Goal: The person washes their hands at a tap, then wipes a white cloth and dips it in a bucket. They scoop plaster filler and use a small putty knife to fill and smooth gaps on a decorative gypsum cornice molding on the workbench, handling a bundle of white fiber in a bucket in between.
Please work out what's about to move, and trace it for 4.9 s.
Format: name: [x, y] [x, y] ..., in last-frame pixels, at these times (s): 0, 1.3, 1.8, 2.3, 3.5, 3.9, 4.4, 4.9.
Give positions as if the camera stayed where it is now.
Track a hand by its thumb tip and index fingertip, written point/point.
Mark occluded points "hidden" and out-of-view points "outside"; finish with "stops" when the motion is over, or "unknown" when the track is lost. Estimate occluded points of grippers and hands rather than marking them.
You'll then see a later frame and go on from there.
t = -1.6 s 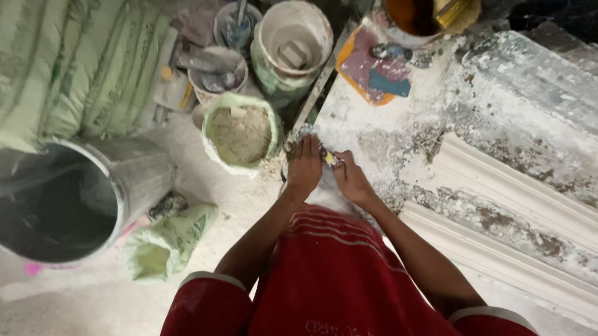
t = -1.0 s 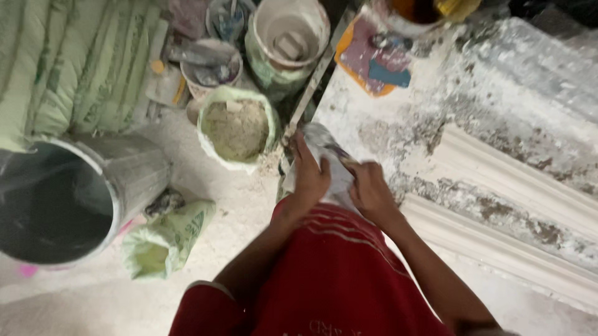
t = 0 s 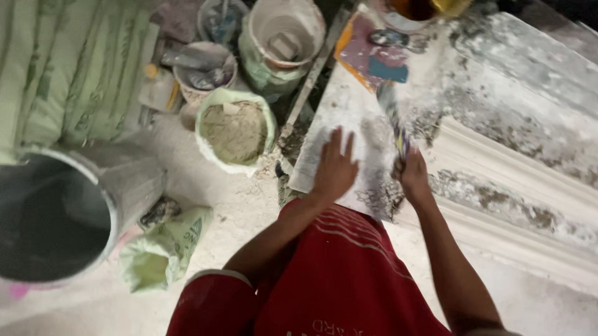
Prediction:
putty knife with purple and yellow handle: [395, 126] [407, 76] [407, 76] hidden hidden hidden hidden hidden
bundle of white fiber strands: hidden hidden hidden [118, 182] [156, 176] [147, 153] [115, 152] [134, 156]
left hand: [359, 162]/[352, 132] [323, 178]/[336, 167] [276, 223]/[256, 210] [194, 221]/[188, 211] [156, 174]/[152, 168] [155, 184]/[148, 173] [144, 203]/[122, 189] [135, 204]/[125, 187]
right hand: [411, 141]/[399, 153] [329, 199]/[319, 171] [281, 207]/[266, 202] [230, 196]/[228, 187] [246, 216]/[241, 215] [209, 188]/[199, 166] [160, 163]/[152, 135] [180, 159]/[173, 135]

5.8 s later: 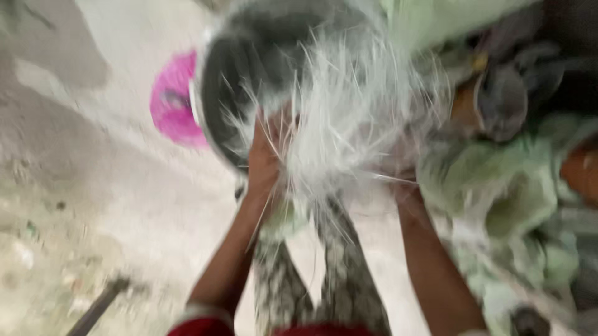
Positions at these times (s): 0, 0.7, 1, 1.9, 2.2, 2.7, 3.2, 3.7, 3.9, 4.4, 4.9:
bundle of white fiber strands: [344, 112] [323, 104] [305, 117] [286, 131] [298, 132] [289, 122] [266, 134] [282, 136] [299, 119] [297, 84] [319, 103]
left hand: [269, 118]/[281, 101] [291, 121]/[285, 98] [291, 130]/[276, 100] [278, 147]/[264, 113] [281, 144]/[271, 113] [278, 151]/[268, 119] [276, 149]/[263, 116] [297, 130]/[283, 95] [303, 147]/[276, 92] [293, 73]/[273, 30] [315, 10]/outside
right hand: [383, 139]/[380, 111] [382, 134]/[367, 112] [337, 159]/[326, 147] [330, 164]/[334, 153] [329, 163]/[333, 154] [330, 172]/[334, 153] [330, 165]/[331, 166] [330, 156]/[330, 150] [326, 154]/[325, 147] [339, 177]/[334, 167] [372, 159]/[363, 147]

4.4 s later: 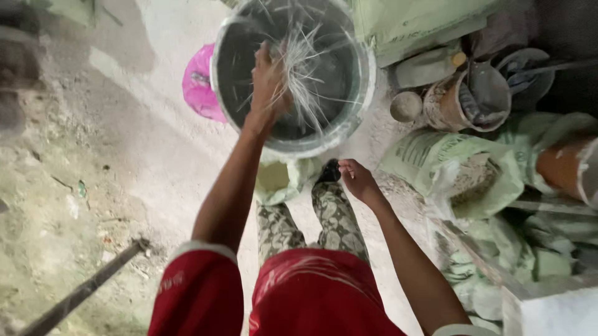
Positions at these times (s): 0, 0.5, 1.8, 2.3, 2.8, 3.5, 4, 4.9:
putty knife with purple and yellow handle: hidden hidden outside outside [589, 242] [504, 215] [554, 312] [514, 308]
bundle of white fiber strands: [297, 70] [315, 87] hidden hidden hidden hidden hidden hidden
left hand: [297, 63]/[281, 25] [311, 9]/outside [400, 270]/[417, 253] [489, 251]/[499, 233] [524, 205]/[540, 193] [460, 178]/[463, 185] [476, 265]/[493, 250] [449, 276]/[455, 267]
right hand: [336, 162]/[334, 154] [364, 144]/[359, 136] [392, 321]/[397, 312] [430, 327]/[432, 312] outside/[471, 327] [482, 294]/[474, 278] [477, 320]/[472, 304] [482, 275]/[507, 268]

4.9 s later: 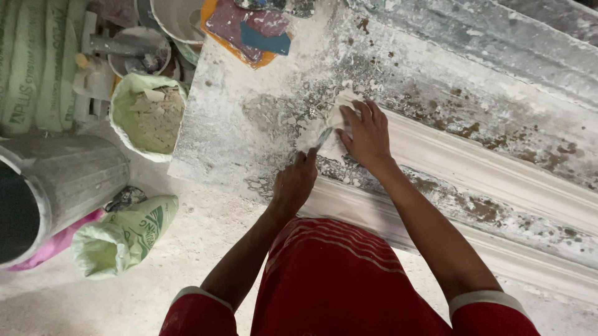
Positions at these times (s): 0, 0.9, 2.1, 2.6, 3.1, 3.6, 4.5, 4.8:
putty knife with purple and yellow handle: [319, 144] [301, 134] [326, 122] [326, 116] [332, 108] [295, 126] [303, 131] [303, 129]
left hand: [313, 163]/[310, 152] [302, 150]/[299, 145] [313, 139]/[311, 141] [311, 136]/[310, 137] [315, 115]/[313, 116] [279, 152]/[286, 135] [291, 154]/[302, 139] [297, 145]/[308, 130]
right hand: [341, 132]/[344, 108] [322, 133]/[326, 114] [342, 121]/[347, 108] [341, 126]/[344, 121] [337, 131]/[338, 124] [341, 129]/[344, 128] [347, 127]/[350, 125] [347, 127]/[350, 126]

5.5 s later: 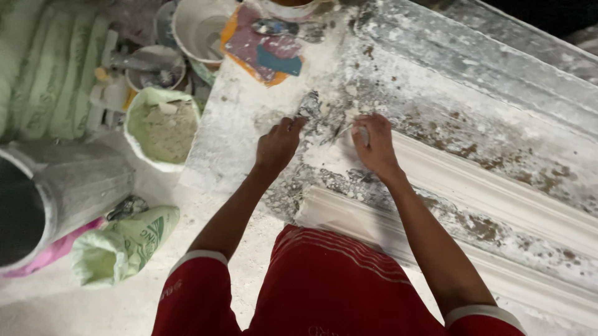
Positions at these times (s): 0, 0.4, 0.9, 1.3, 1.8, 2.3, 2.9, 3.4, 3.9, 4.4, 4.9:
putty knife with purple and yellow handle: [306, 112] [202, 106] [270, 136] [343, 90] [346, 92] [313, 98] [326, 113] [219, 109] [233, 106] [252, 141] [291, 193]
left hand: [292, 131]/[302, 119] [206, 113]/[208, 103] [269, 149]/[267, 132] [343, 97]/[337, 93] [339, 100]/[332, 99] [297, 115]/[305, 103] [311, 131]/[318, 120] [228, 119]/[224, 107] [238, 122]/[235, 106] [263, 166]/[246, 151] [283, 218]/[279, 206]
right hand: [354, 132]/[356, 124] [354, 130]/[356, 117] [374, 143]/[374, 130] [377, 159]/[381, 148] [381, 168]/[386, 158] [374, 130]/[376, 112] [350, 120]/[348, 89] [375, 109]/[371, 90] [371, 128]/[367, 113] [343, 167]/[337, 157] [326, 188]/[328, 166]

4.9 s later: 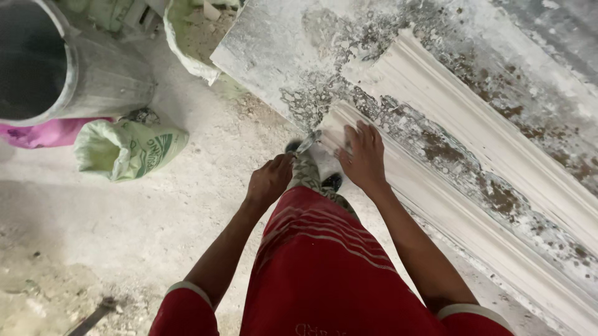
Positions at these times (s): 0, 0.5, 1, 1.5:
putty knife with purple and yellow handle: [305, 145] [332, 142] [322, 154] [334, 149]
left hand: [290, 167]/[290, 154] [311, 163]/[312, 154] [307, 173]/[307, 161] [316, 168]/[318, 156]
right hand: [340, 151]/[349, 128] [352, 142]/[346, 119] [347, 144]/[340, 132] [360, 130]/[371, 133]

